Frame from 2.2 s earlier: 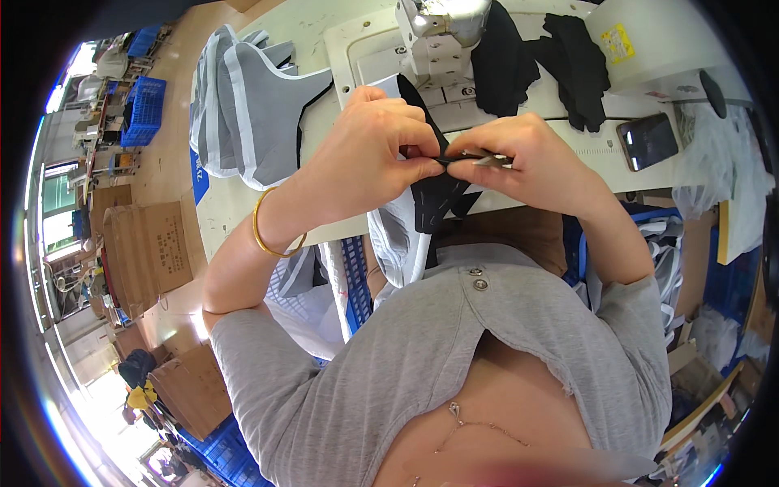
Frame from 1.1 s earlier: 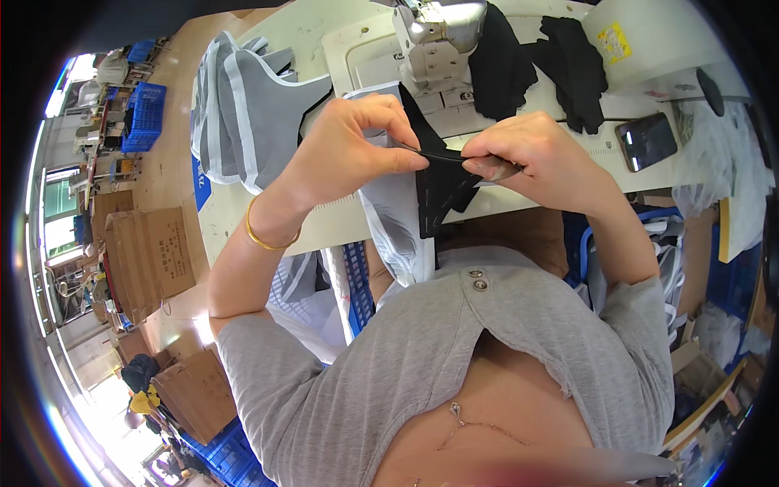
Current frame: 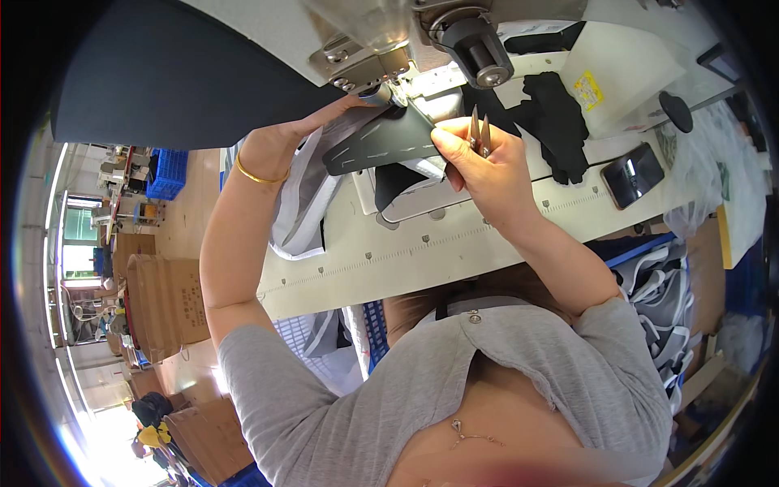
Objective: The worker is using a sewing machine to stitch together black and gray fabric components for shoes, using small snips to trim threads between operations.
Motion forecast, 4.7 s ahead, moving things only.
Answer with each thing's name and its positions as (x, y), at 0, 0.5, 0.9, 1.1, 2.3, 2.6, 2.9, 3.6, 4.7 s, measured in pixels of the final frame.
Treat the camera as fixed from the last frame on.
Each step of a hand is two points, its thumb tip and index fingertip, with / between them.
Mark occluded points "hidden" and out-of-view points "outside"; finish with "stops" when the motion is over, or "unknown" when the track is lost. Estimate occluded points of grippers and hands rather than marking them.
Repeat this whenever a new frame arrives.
metal thread snips: (480, 134) (474, 135) (465, 141) (469, 143) (452, 136) (449, 142) (442, 145) (431, 144) (474, 182)
gray shoe upper with black lining: (347, 158) (342, 146) (345, 134) (325, 137) (338, 112) (329, 115) (338, 111) (358, 103) (382, 101)
left hand: (360, 81)/(368, 77) (321, 77)/(328, 69) (236, 97)/(233, 83) (398, 173)/(395, 145) (399, 137)/(407, 119) (403, 128)/(409, 120) (397, 130)/(407, 118) (377, 147)/(398, 120) (375, 120)/(378, 102)
right hand: (438, 135)/(432, 147) (433, 136)/(429, 148) (425, 143)/(422, 156) (425, 142)/(421, 158) (414, 139)/(406, 152) (414, 143)/(404, 150) (411, 151)/(397, 159) (408, 165)/(382, 126) (451, 172)/(422, 174)

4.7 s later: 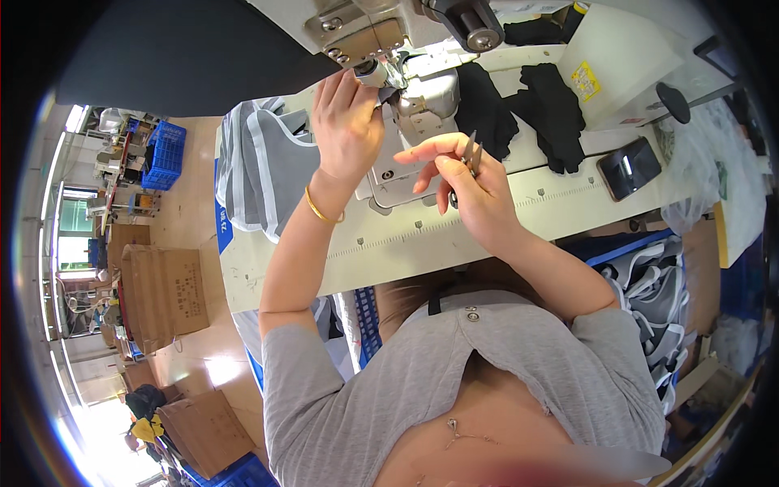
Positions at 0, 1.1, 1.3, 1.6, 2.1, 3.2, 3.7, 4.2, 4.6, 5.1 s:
metal thread snips: (467, 164) (416, 198) (411, 207) (426, 194) (445, 192) (446, 177) (444, 182) (415, 163) (412, 164) (415, 189)
gray shoe upper with black lining: (377, 85) (402, 255) (404, 261) (407, 258) (415, 229) (410, 216) (401, 213) (427, 218) (430, 224) (414, 220)
left hand: (370, 104)/(374, 86) (379, 187)/(391, 197) (387, 194)/(400, 203) (387, 188)/(399, 197) (386, 192)/(390, 195) (368, 172)/(335, 162) (375, 182)/(369, 176) (378, 182)/(381, 164) (395, 186)/(396, 170) (379, 180)/(376, 170)
right hand: (444, 155)/(416, 155) (413, 213)/(417, 189) (414, 219)/(416, 193) (426, 218)/(425, 192) (432, 198)/(434, 185) (421, 187)/(427, 186) (423, 186)/(431, 165) (418, 176)/(427, 154) (417, 179)/(424, 158) (421, 204)/(426, 182)

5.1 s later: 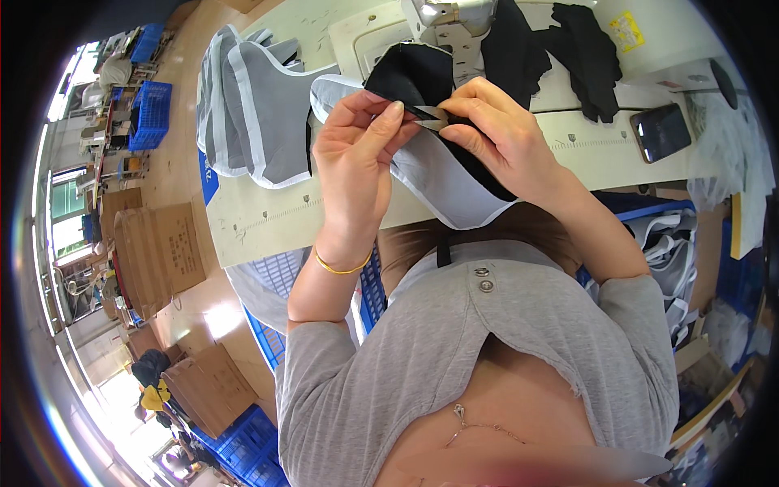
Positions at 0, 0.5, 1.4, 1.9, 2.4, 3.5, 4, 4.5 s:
metal thread snips: (435, 118) (503, 119) (482, 132) (480, 124) (479, 148) (521, 151) (504, 144) (509, 132)
gray shoe upper with black lining: (432, 156) (283, 266) hidden hidden hidden hidden hidden hidden
gray shoe upper with white trim: (274, 112) (274, 112) (359, 174) (425, 195) (462, 199) (463, 184) (469, 198) (476, 195)
black fabric lining piece: (514, 54) (514, 54) (514, 54) (514, 54) (514, 54) (462, 192) (443, 176) (449, 166)
left hand: (389, 106)/(386, 95) (235, 275)/(237, 260) (354, 98)/(347, 92) (373, 157)/(378, 138) (431, 126)/(428, 137) (427, 109)/(434, 111) (422, 115)/(436, 116) (416, 113)/(434, 109)
right hand: (442, 137)/(448, 111) (506, 105)/(479, 103) (439, 129)/(438, 109) (450, 141)/(444, 141) (450, 160)/(458, 160) (474, 185)/(467, 142) (468, 172)/(468, 164) (480, 145)/(481, 153)

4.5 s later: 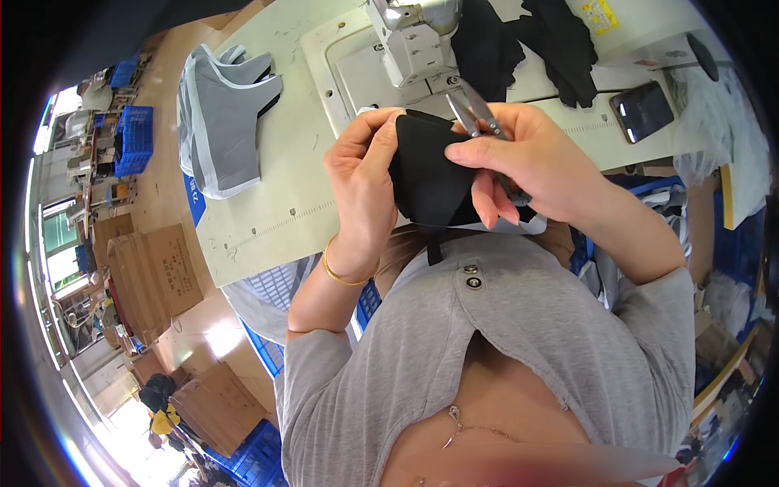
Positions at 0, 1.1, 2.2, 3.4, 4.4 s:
metal thread snips: (484, 128) (548, 103) (475, 124) (469, 37) (482, 71)
gray shoe upper with white trim: (456, 195) (473, 175) (445, 161) (401, 101) (416, 106)
black fabric lining piece: (428, 168) (416, 165) (402, 150) (359, 57) (357, 34)
left hand: (391, 118)/(409, 112) (393, 119)/(392, 113) (382, 108)/(375, 107) (362, 5)/outside (398, 87)/(403, 50)
right hand: (456, 144)/(459, 152) (507, 95)/(497, 85) (444, 136)/(452, 117) (426, 43)/(450, 67) (440, 85)/(425, 75)

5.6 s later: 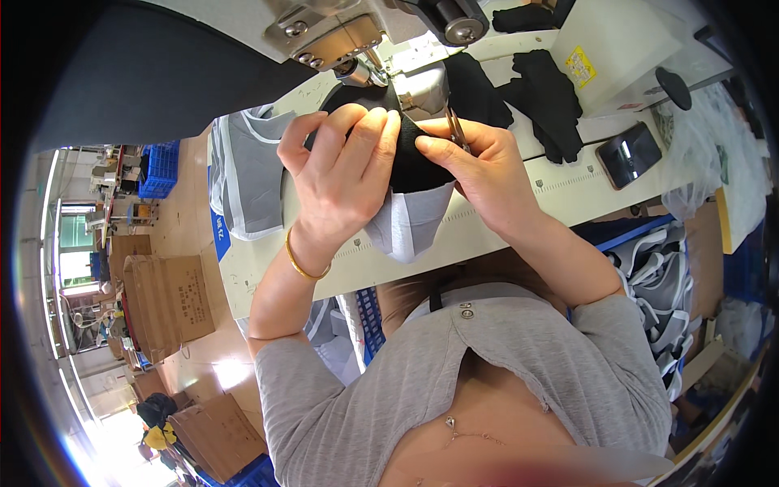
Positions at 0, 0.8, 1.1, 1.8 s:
metal thread snips: (456, 130) (452, 101) stops
gray shoe upper with white trim: (399, 183) (399, 162) (396, 161) (378, 159)
black fabric lining piece: (363, 100) (346, 86) (341, 84) (322, 96)
left hand: (384, 136)/(392, 120) (373, 128)/(382, 97) (370, 124)/(380, 97) (314, 113)/(319, 92)
right hand: (422, 144)/(408, 133) (419, 115)/(406, 110) (418, 115)/(411, 117) (420, 112)/(427, 120)

